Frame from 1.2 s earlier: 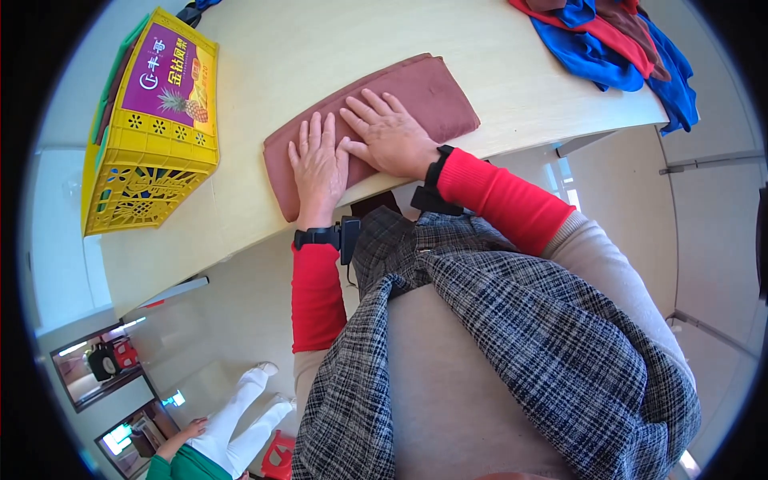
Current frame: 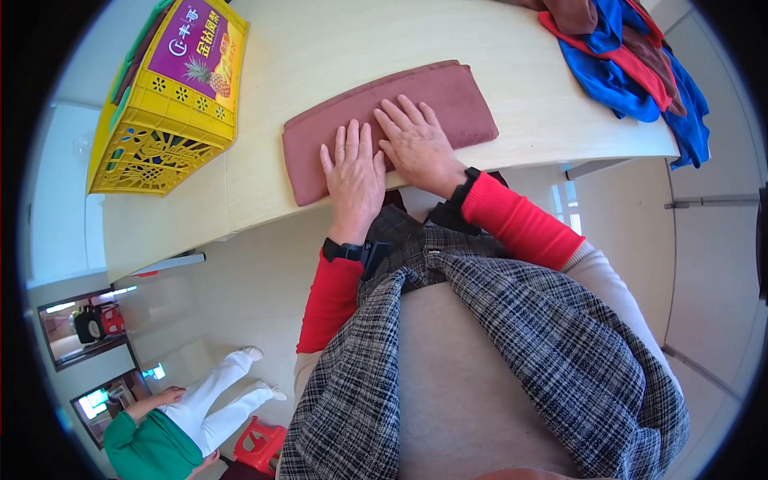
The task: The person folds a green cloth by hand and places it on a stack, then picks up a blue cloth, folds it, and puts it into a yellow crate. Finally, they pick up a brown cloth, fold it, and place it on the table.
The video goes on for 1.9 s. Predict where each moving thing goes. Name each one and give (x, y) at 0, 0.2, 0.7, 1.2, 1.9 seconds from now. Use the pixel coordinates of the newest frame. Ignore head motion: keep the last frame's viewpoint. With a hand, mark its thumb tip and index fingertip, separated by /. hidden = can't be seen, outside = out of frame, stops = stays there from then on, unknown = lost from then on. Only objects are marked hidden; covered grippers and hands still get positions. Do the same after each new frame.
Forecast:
left hand: (379, 151)/(363, 123) (364, 156)/(348, 129) (309, 165)/(289, 147) (297, 170)/(279, 159) (336, 163)/(316, 147)
right hand: (381, 142)/(375, 111) (401, 133)/(398, 102) (472, 112)/(475, 83) (491, 112)/(492, 84) (456, 105)/(450, 100)

